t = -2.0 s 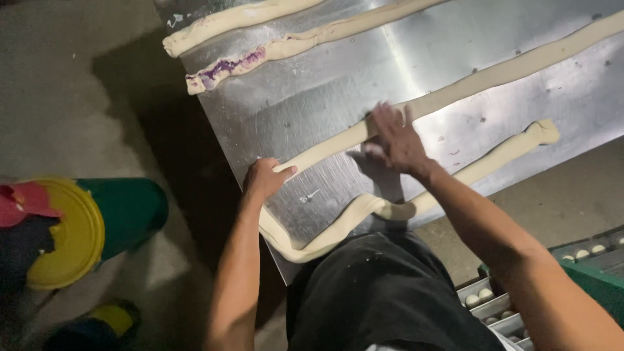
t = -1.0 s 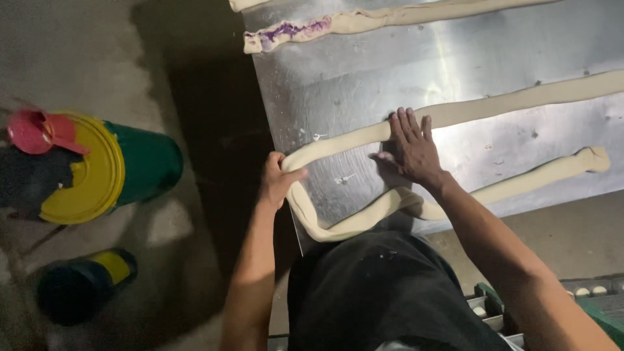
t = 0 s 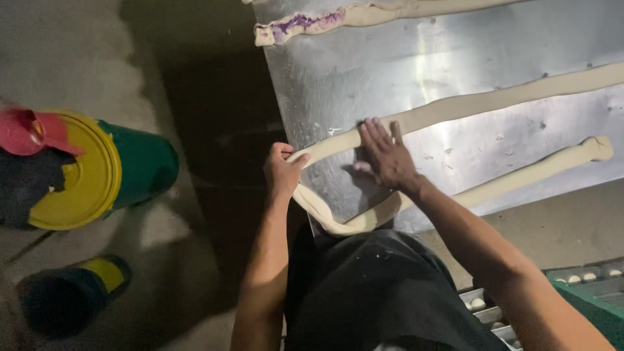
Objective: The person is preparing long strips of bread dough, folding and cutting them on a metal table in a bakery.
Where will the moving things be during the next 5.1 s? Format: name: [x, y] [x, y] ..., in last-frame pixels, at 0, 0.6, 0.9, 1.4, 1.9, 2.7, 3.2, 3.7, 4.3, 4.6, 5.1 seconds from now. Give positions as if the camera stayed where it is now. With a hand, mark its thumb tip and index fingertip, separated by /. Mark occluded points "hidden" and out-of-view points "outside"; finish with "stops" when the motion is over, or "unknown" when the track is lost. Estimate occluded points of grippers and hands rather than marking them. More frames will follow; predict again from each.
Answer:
long plain dough rope with a hooked end: [429, 114] [427, 114] [423, 117] [424, 115] [432, 111] [453, 107] [492, 99] [525, 88] [445, 105] stops
left hand: [308, 153]/[294, 147] [296, 162]/[293, 161] [293, 164]/[289, 165] [289, 156]/[290, 160] [293, 159]/[275, 152] [365, 168]/[334, 136] [411, 161]/[382, 124] [503, 147]/[487, 96] [444, 155]/[432, 139] [351, 234]/[339, 230] [238, 316]/[226, 310]
right hand: [355, 166]/[364, 124] [331, 174]/[336, 135] [323, 173]/[328, 136] [304, 180]/[306, 139] [307, 185]/[303, 146] [374, 153]/[384, 121] [420, 139]/[427, 108] [507, 112]/[521, 83] [515, 117]/[516, 97] [463, 154]/[459, 136] [362, 189]/[368, 168]

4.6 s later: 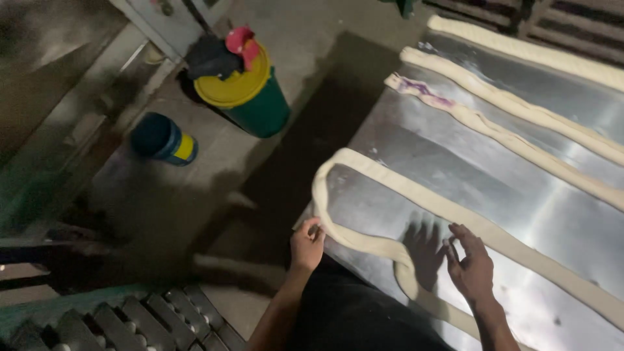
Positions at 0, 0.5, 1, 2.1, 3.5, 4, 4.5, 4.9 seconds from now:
left hand: [324, 229]/[320, 221] [216, 204]/[215, 195] [203, 175]/[206, 173] [303, 65]/[307, 67] [378, 39]/[381, 43] [419, 23]/[421, 26] [435, 20]/[438, 24] [420, 46]/[423, 50]
right hand: [445, 240]/[453, 224] [361, 217]/[378, 208] [369, 211]/[378, 208] [348, 96]/[358, 98] [342, 134]/[355, 147] [358, 134]/[359, 160] [365, 142]/[366, 166] [377, 143]/[394, 154]

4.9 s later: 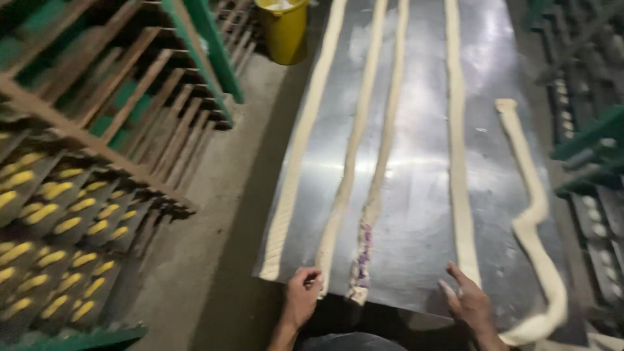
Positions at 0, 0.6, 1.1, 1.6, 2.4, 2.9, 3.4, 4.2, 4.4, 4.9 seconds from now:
left hand: [323, 278]/[323, 274] [363, 252]/[364, 249] [416, 250]/[417, 249] [530, 275]/[528, 275] [451, 205]/[442, 203] [601, 111]/[589, 111] [590, 54]/[584, 56] outside outside outside
right hand: [444, 286]/[453, 262] [446, 274]/[446, 262] [479, 280]/[477, 264] outside outside unknown

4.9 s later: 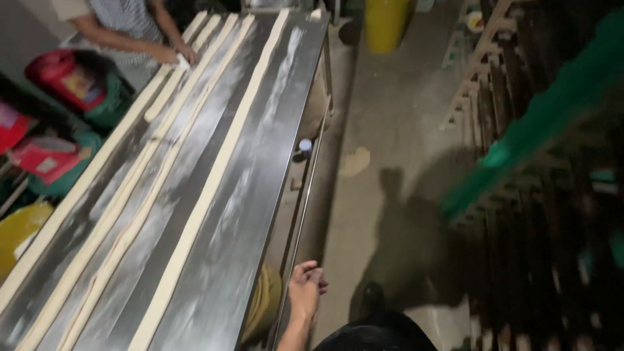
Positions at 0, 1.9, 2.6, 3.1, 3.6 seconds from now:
left hand: [320, 271]/[316, 265] [344, 33]/[341, 34] outside outside outside
right hand: [450, 324]/[451, 315] [426, 104]/[429, 111] outside/[355, 2] outside outside

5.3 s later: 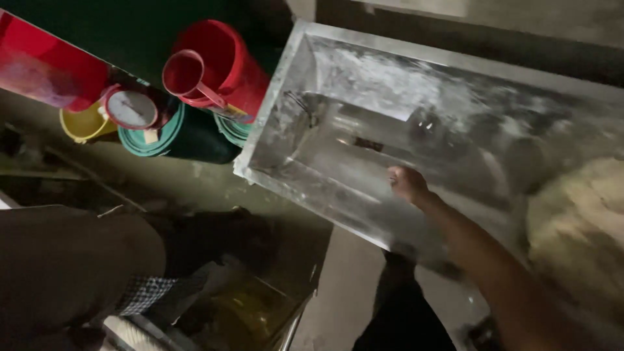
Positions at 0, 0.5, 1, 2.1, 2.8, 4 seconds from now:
long bread knife: [400, 157] [394, 158] [462, 191] outside outside outside
right hand: [390, 182]/[389, 170] [374, 157]/[375, 151] [408, 182]/[399, 163] outside outside outside

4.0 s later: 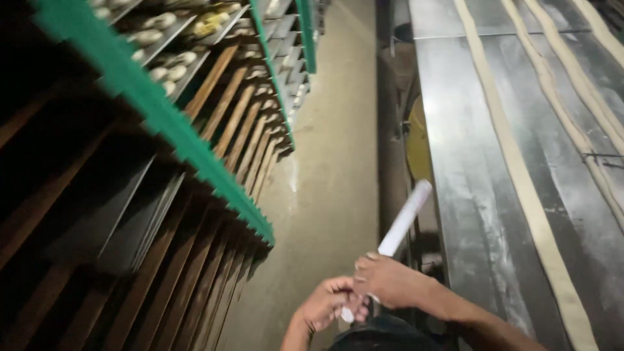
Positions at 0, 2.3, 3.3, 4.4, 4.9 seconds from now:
long bread knife: [390, 244] hidden outside outside outside
right hand: [374, 300]/[366, 296] outside outside outside outside

